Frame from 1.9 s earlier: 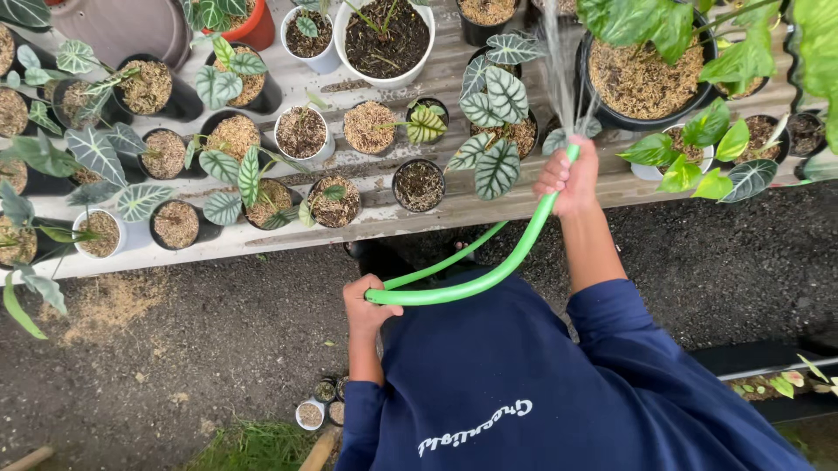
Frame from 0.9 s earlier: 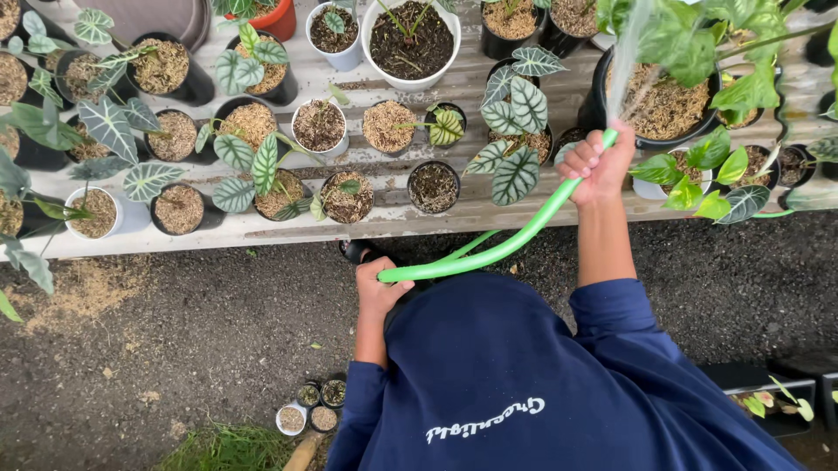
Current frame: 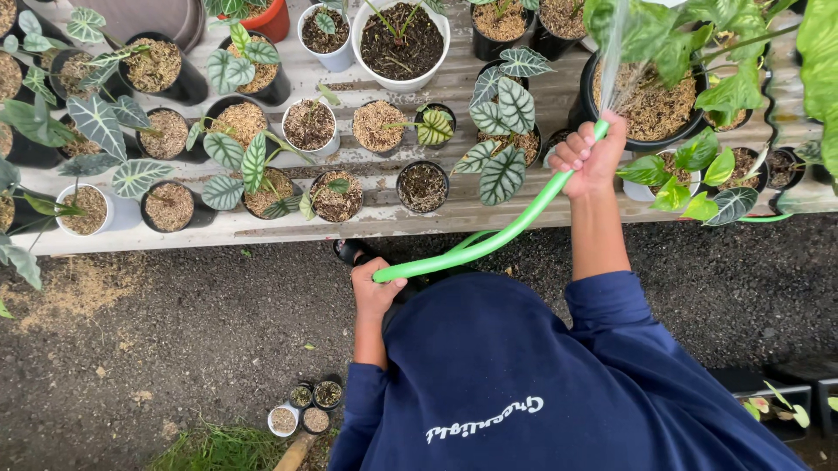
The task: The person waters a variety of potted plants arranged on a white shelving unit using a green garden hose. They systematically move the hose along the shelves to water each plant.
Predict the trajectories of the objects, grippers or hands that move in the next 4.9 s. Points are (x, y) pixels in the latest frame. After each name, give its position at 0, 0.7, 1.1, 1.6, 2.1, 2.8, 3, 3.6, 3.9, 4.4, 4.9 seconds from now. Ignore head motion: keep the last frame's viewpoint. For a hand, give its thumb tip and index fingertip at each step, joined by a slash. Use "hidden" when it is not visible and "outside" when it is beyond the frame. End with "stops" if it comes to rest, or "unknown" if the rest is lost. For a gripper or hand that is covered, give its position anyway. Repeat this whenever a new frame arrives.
green garden hose: (495, 242) (500, 238) (501, 238) (496, 247) (495, 248) (488, 267) (488, 263) (484, 263) (482, 267) (483, 255) (488, 252)
left hand: (408, 282)/(388, 291) (415, 281)/(394, 292) (413, 283)/(397, 293) (404, 289)/(394, 295) (406, 292)/(393, 299) (402, 300)/(391, 305) (401, 299)/(390, 308) (391, 300)/(385, 307) (390, 301)/(386, 308) (394, 300)/(384, 310) (395, 295)/(386, 302)
right hand: (606, 119)/(594, 151) (621, 114)/(606, 146) (607, 109)/(596, 142) (575, 113)/(571, 147) (577, 120)/(575, 151) (553, 139)/(555, 171) (560, 140)/(560, 169) (545, 147)/(547, 175) (538, 150)/(541, 177) (555, 138)/(556, 168) (566, 141)/(563, 171)

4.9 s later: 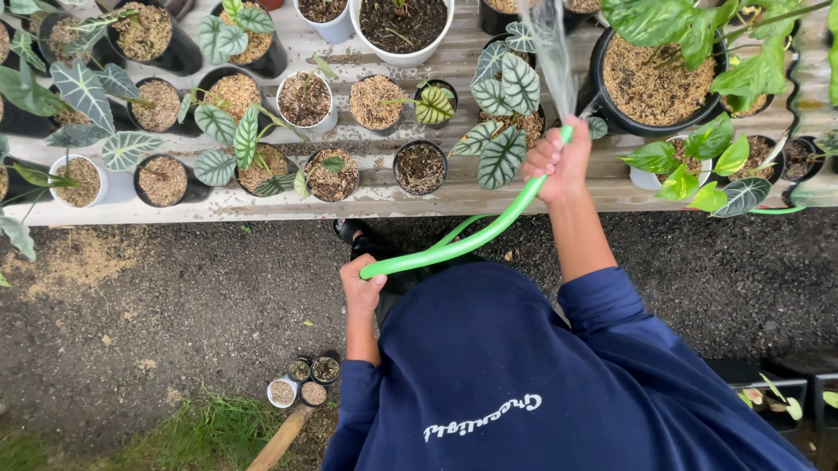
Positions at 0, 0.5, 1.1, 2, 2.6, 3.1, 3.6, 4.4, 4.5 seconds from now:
green garden hose: (482, 237) (483, 232) (434, 197) (366, 294) (373, 283) (371, 290) (391, 289) (391, 301) (393, 305)
left hand: (386, 277)/(378, 284) (433, 274)/(428, 273) (306, 130)/(319, 119) (118, 258)/(145, 236) (155, 257)/(186, 236) (164, 266)/(195, 246) (171, 261)/(201, 241) (220, 267)/(224, 276) (210, 263)/(210, 290)
right hand: (569, 122)/(564, 154) (546, 122)/(543, 158) (420, 195)/(431, 217) (370, 230)/(379, 254) (372, 221)/(380, 243) (378, 222)/(379, 250) (396, 233)/(399, 255) (403, 255)/(406, 278) (411, 256)/(409, 280)

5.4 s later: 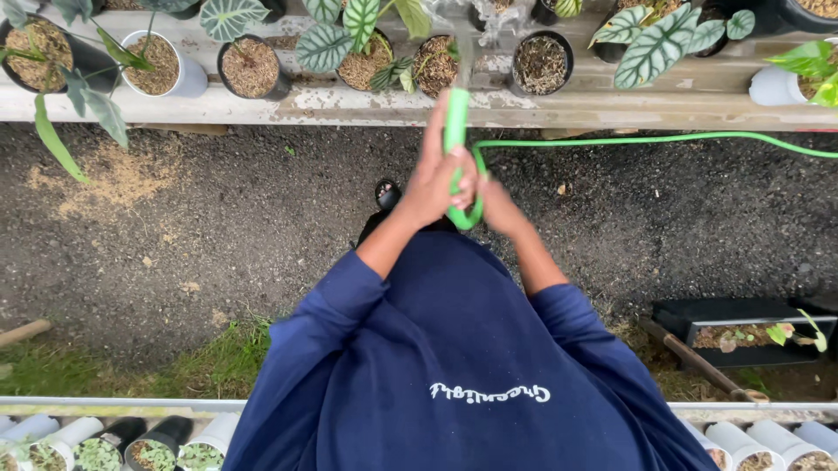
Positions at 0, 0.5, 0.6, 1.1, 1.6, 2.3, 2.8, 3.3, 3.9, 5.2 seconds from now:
green garden hose: (465, 222) (436, 229) (434, 225) (381, 249) (340, 248) (347, 239) (341, 241) (336, 237) (331, 238) (327, 240)
left hand: (465, 158)/(448, 105) (294, 86)/(306, 70) (297, 78)/(301, 54) (350, 93)/(369, 81) (328, 97)/(352, 88) (322, 68)/(344, 74) (308, 78)/(329, 83) (286, 84)/(306, 80) (291, 84)/(313, 78) (265, 88)/(286, 83)
right hand: (469, 177)/(455, 182) (542, 260)/(563, 280) (544, 289)/(551, 297) (486, 316)/(490, 319) (435, 328)/(441, 321) (434, 302)/(430, 327) (435, 296)/(427, 323) (426, 303)/(427, 307) (423, 306)/(423, 306) (419, 305)/(420, 307)

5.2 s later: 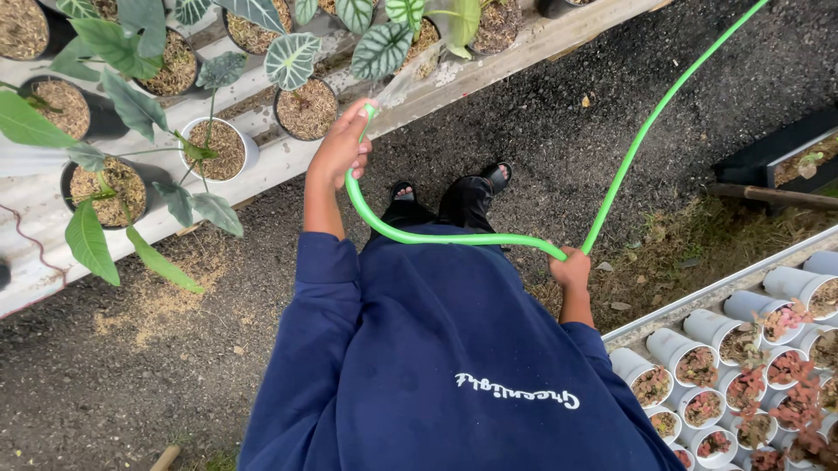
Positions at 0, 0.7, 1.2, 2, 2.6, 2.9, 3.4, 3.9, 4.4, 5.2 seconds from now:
green garden hose: (456, 239) (445, 240) (444, 238) (449, 242) (488, 222) (505, 212) (523, 205) (520, 199) (517, 201) (491, 192)
left hand: (365, 120)/(375, 108) (344, 120)/(355, 105) (346, 115)/(357, 98) (364, 116)/(372, 100) (394, 106)/(399, 91) (407, 126)/(402, 112) (401, 144)/(392, 123) (380, 145)/(375, 120) (392, 127)/(388, 107) (360, 98)/(364, 79)
right hand: (550, 262)/(549, 264) (546, 259)/(544, 263) (545, 257)/(545, 258) (546, 257)/(547, 259) (574, 226)/(582, 238) (590, 212)/(594, 217) (600, 200)/(603, 199) (601, 203)/(602, 201) (599, 207)/(600, 207) (582, 207)/(584, 208)

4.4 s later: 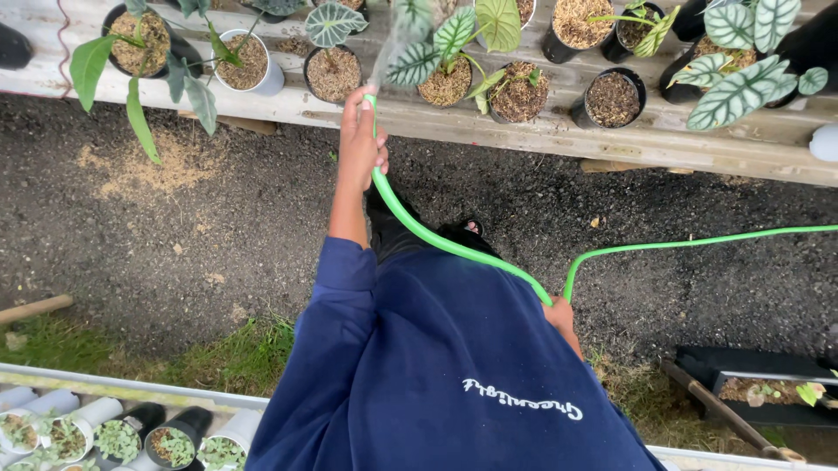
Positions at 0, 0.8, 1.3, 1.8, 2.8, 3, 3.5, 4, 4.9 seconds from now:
green garden hose: (456, 249) (437, 227) (438, 232) (442, 235) stops
left hand: (367, 113)/(375, 97) (356, 76)/(370, 65) (349, 86)/(362, 75) (360, 93)/(372, 81) (368, 93)/(378, 74) (367, 94)/(377, 75) (362, 96)/(370, 77) (368, 96)/(378, 80) (396, 94)/(411, 77)
right hand: (535, 304)/(538, 306) (519, 294)/(521, 297) (520, 293)/(524, 296) (525, 298)/(527, 302) (525, 302)/(527, 309) stops

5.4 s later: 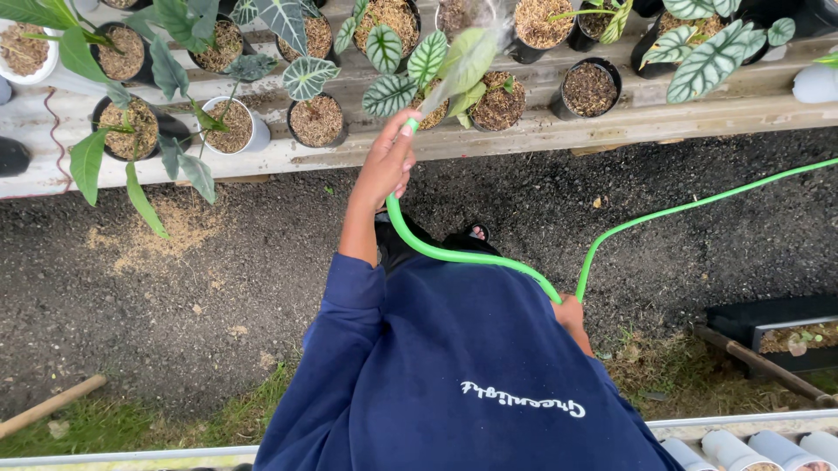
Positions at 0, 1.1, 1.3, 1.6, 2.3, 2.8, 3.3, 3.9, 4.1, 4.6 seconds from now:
green garden hose: (461, 256) (453, 242) (441, 244) (448, 256) (371, 251) (318, 262) (231, 319) (125, 323) (59, 324) (30, 307)
left hand: (408, 135)/(423, 121) (321, 127)/(356, 114) (305, 128)/(328, 152) (351, 140)/(357, 160) (298, 104)/(297, 127) (238, 100)/(234, 127) (152, 151)/(147, 177) (68, 163)/(67, 186) outside outside
right hand: (544, 304)/(547, 306) (543, 302)/(544, 306) (538, 297)/(539, 300) (542, 302)/(540, 304) (476, 315)/(478, 319) (441, 311)/(443, 334) (346, 366)/(345, 385) (224, 389)/(224, 409) (182, 387)/(179, 420) (126, 318)/(139, 319)

